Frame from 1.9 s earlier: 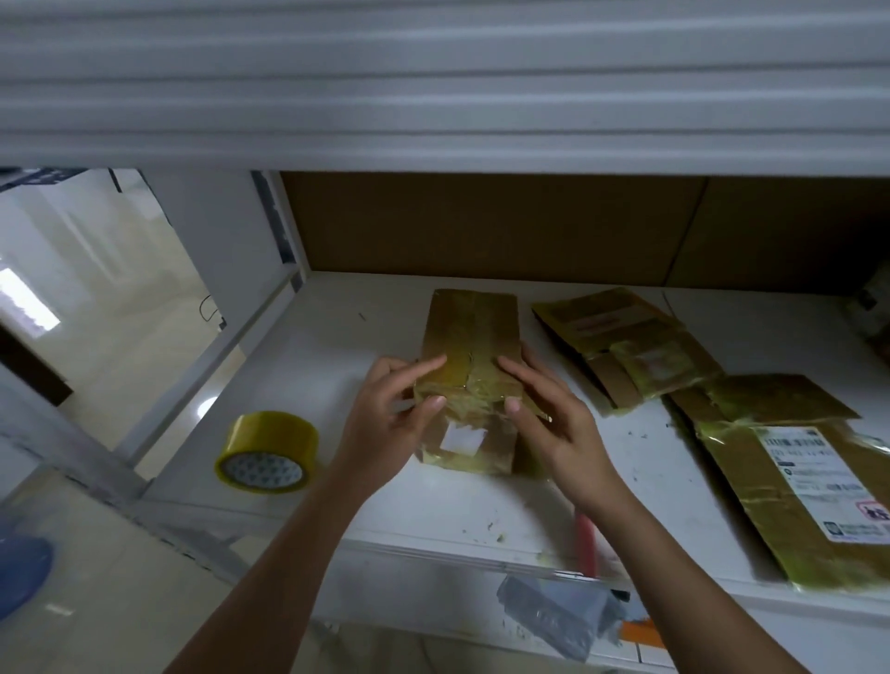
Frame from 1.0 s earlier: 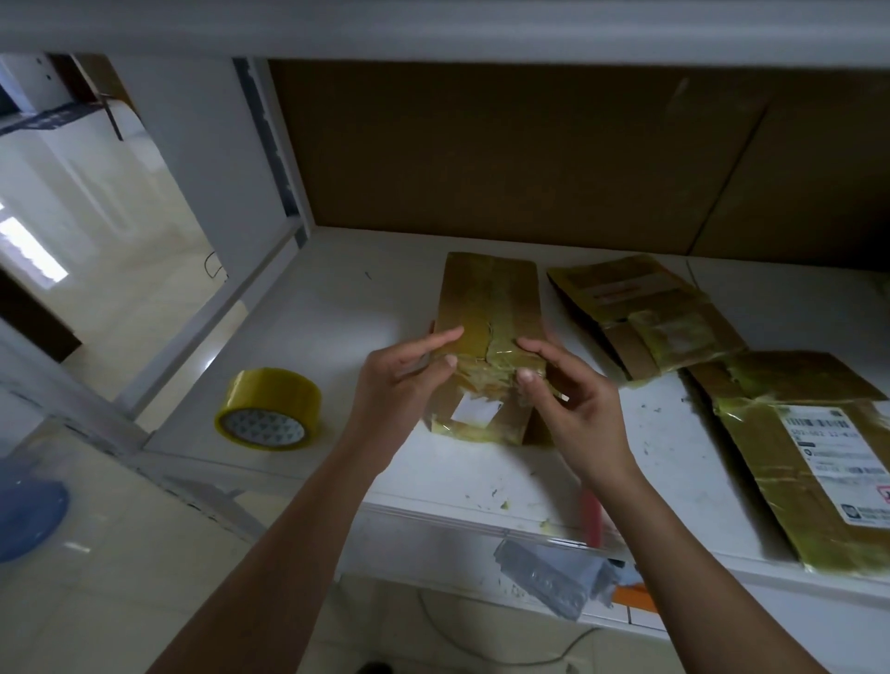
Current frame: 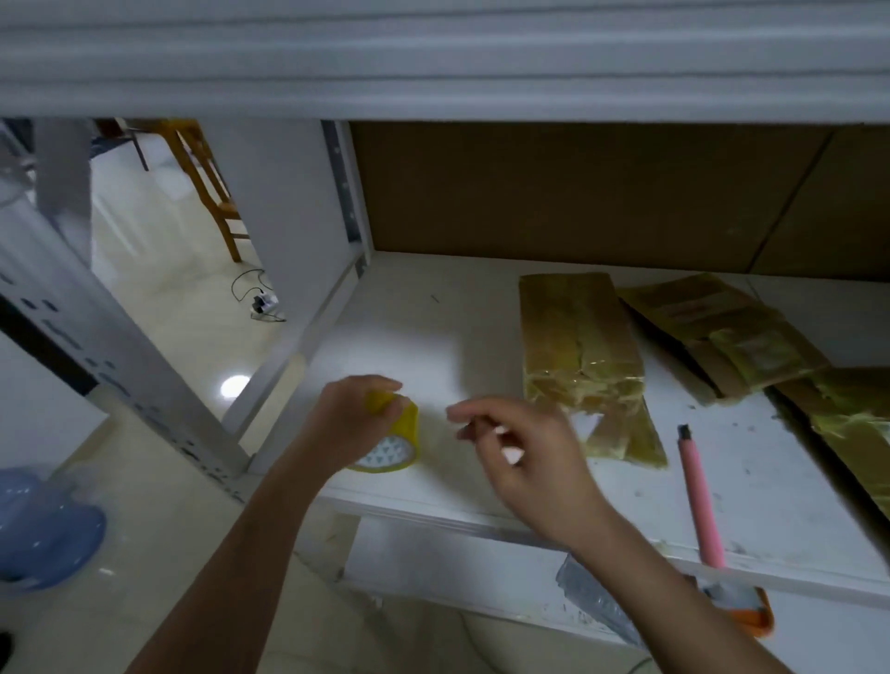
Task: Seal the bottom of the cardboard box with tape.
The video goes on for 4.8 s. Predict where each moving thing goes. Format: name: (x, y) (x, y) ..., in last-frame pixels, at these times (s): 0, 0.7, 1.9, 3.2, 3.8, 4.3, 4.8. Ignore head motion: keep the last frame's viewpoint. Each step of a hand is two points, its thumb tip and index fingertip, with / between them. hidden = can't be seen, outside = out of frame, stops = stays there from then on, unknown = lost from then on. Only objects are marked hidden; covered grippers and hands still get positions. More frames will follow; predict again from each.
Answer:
small taped cardboard box: (581, 361) (581, 361) (581, 361) (581, 361) (617, 367) (614, 357) (616, 358)
yellow tape roll: (384, 434) (350, 419) (506, 383) (540, 420) (553, 425) (592, 430) (562, 458)
left hand: (399, 394)/(400, 385) (373, 388)/(373, 391) (528, 394)/(528, 342) (564, 358)/(547, 375) (581, 358)/(561, 374) (605, 372)/(595, 378) (577, 402)/(561, 400)
right hand: (483, 419)/(453, 412) (458, 428)/(446, 434) (667, 357)/(679, 360) (666, 383)/(673, 386) (667, 414)/(680, 340) (624, 458)/(647, 342) (622, 445)/(650, 333)

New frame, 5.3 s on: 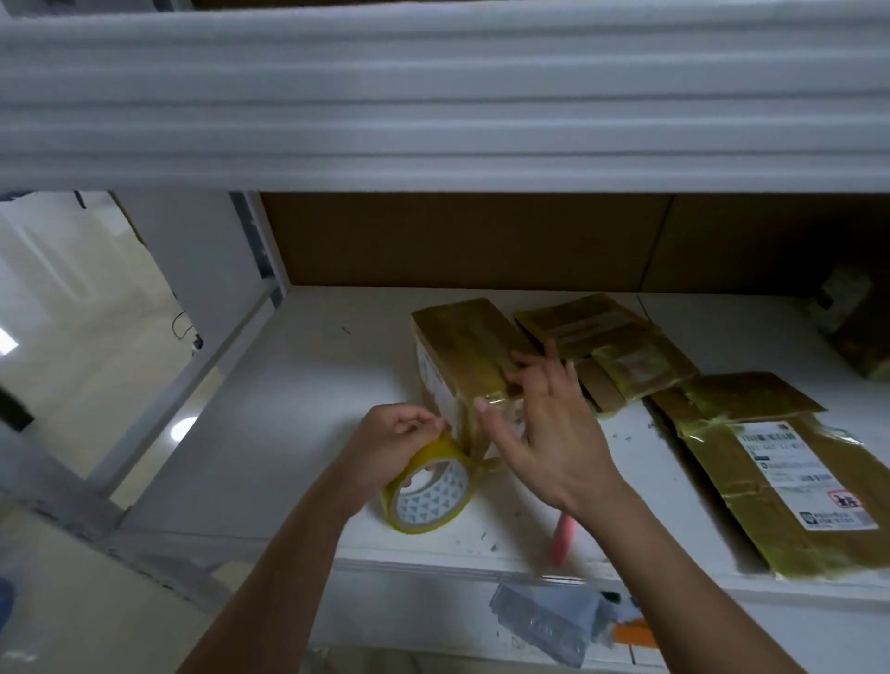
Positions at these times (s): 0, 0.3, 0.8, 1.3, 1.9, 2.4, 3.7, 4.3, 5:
yellow tape roll: (428, 486) (428, 490) (433, 487) (437, 494) (445, 499) (433, 512) (425, 512) (346, 529) (282, 484)
pink utility knife: (563, 535) (563, 535) (563, 535) (560, 525) (511, 443) (537, 457) (601, 462) (583, 484) (583, 484)
left hand: (442, 418)/(446, 434) (441, 422)/(447, 432) (452, 422)/(450, 427) (436, 418)/(446, 426) (445, 424)/(465, 426) (441, 435)/(439, 437) (428, 446)/(432, 447) (353, 463)/(375, 479) (283, 479)/(284, 463)
right hand: (481, 402)/(506, 377) (447, 404)/(494, 395) (489, 406)/(497, 373) (585, 518)/(577, 506) (478, 415)/(471, 410) (492, 444)/(498, 447) (593, 498)/(588, 448) (367, 479)/(373, 488) (341, 446)/(346, 468)

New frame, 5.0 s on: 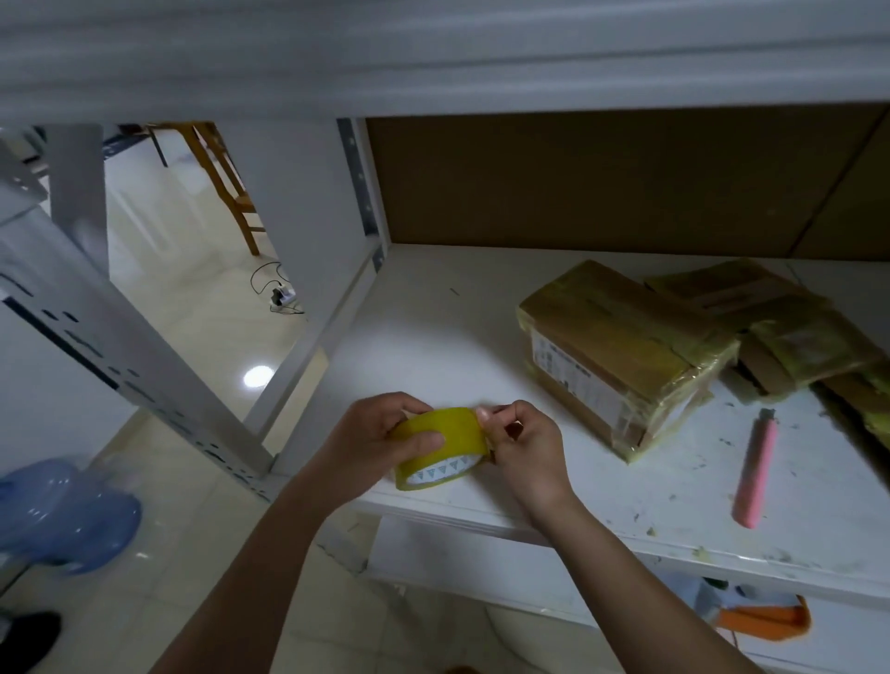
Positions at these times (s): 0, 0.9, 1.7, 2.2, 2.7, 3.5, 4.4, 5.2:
small taped cardboard box: (623, 356) (623, 356) (661, 354) (661, 361) (650, 364) (661, 366) (653, 365) (653, 367)
yellow tape roll: (441, 447) (428, 420) stops
left hand: (447, 443)/(436, 426) (464, 373)/(437, 359) (632, 366)/(636, 349) (659, 397)/(654, 355) (635, 393)/(647, 366) (610, 397)/(648, 363) (638, 385)/(636, 358) (625, 372)/(631, 353)
right hand: (479, 411)/(486, 434) (513, 436)/(517, 393) (747, 388)/(713, 351) (703, 399)/(696, 371) (674, 394)/(698, 376) (737, 414)/(726, 366) (690, 386)/(705, 380) (691, 368)/(720, 382)

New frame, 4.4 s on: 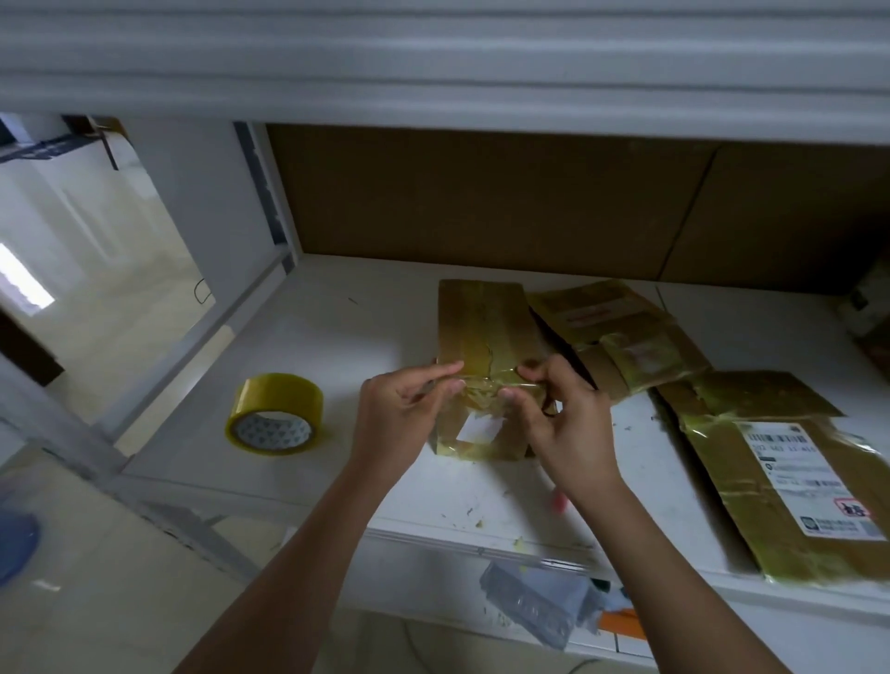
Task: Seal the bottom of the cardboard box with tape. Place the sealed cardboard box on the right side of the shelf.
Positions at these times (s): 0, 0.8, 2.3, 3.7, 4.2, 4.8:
small taped cardboard box: (485, 367) (482, 369) (474, 343) (662, 355) outside outside
left hand: (460, 383)/(459, 358) (449, 371)/(454, 353) (444, 376)/(431, 326) (560, 392)/(564, 340) outside outside
right hand: (500, 384)/(521, 380) (505, 367)/(522, 380) (486, 355)/(541, 296) (718, 386)/(738, 330) outside outside

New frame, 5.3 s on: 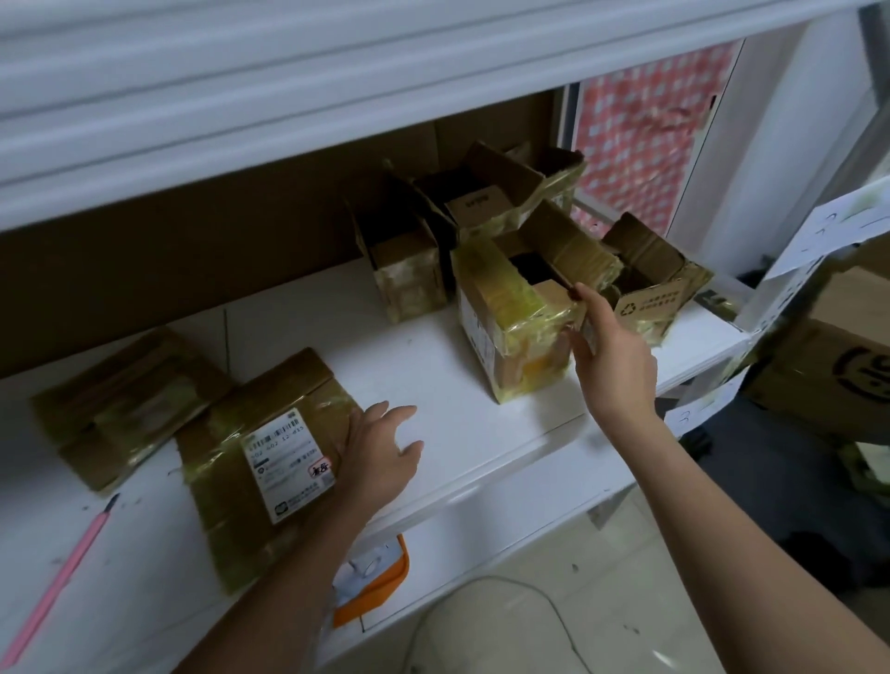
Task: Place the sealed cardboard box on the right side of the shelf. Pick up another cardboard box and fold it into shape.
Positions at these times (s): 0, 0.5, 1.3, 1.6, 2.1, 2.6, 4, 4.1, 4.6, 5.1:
small taped cardboard box: (526, 308) (550, 289) (550, 289) (550, 289) (550, 289) hidden hidden hidden hidden hidden
larger cardboard box with shipping label: (275, 461) (288, 450) (191, 413) (25, 494) outside outside outside outside outside outside
left hand: (417, 440)/(412, 407) (359, 489)/(323, 435) (149, 511)/(167, 463) outside outside outside outside outside outside outside
right hand: (575, 330)/(582, 283) (471, 384)/(468, 362) (346, 397)/(353, 381) (239, 443)/(283, 401) outside outside outside outside outside outside

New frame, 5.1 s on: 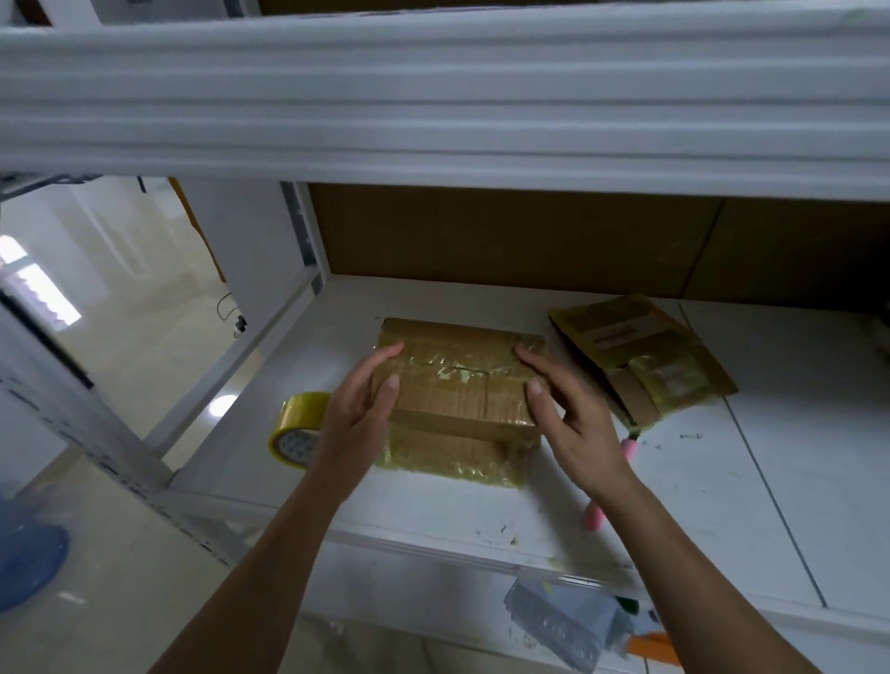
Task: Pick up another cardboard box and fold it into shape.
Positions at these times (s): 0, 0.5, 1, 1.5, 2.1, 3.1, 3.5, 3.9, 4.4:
yellow tape roll: (300, 429) (300, 429) (300, 429) (300, 429) (300, 429) (300, 429) (300, 429) (343, 434) (338, 431)
larger cardboard box with shipping label: (456, 400) (459, 409) (463, 412) (463, 420) (474, 463) (471, 452) (469, 448) (457, 439) (457, 439)
left hand: (396, 376)/(403, 348) (387, 350)/(405, 334) (387, 365)/(403, 342) (395, 386)/(404, 357) (408, 423)/(418, 398) (402, 397)/(419, 372) (372, 383)/(386, 355) (336, 445)/(346, 388) (305, 426)/(321, 387)
right hand: (533, 379)/(518, 347) (533, 354)/(509, 338) (546, 369)/(520, 348) (534, 380)/(510, 357) (527, 402)/(524, 409) (526, 410)/(525, 375) (523, 393)/(530, 358) (438, 409)/(429, 382) (371, 499)/(360, 452)

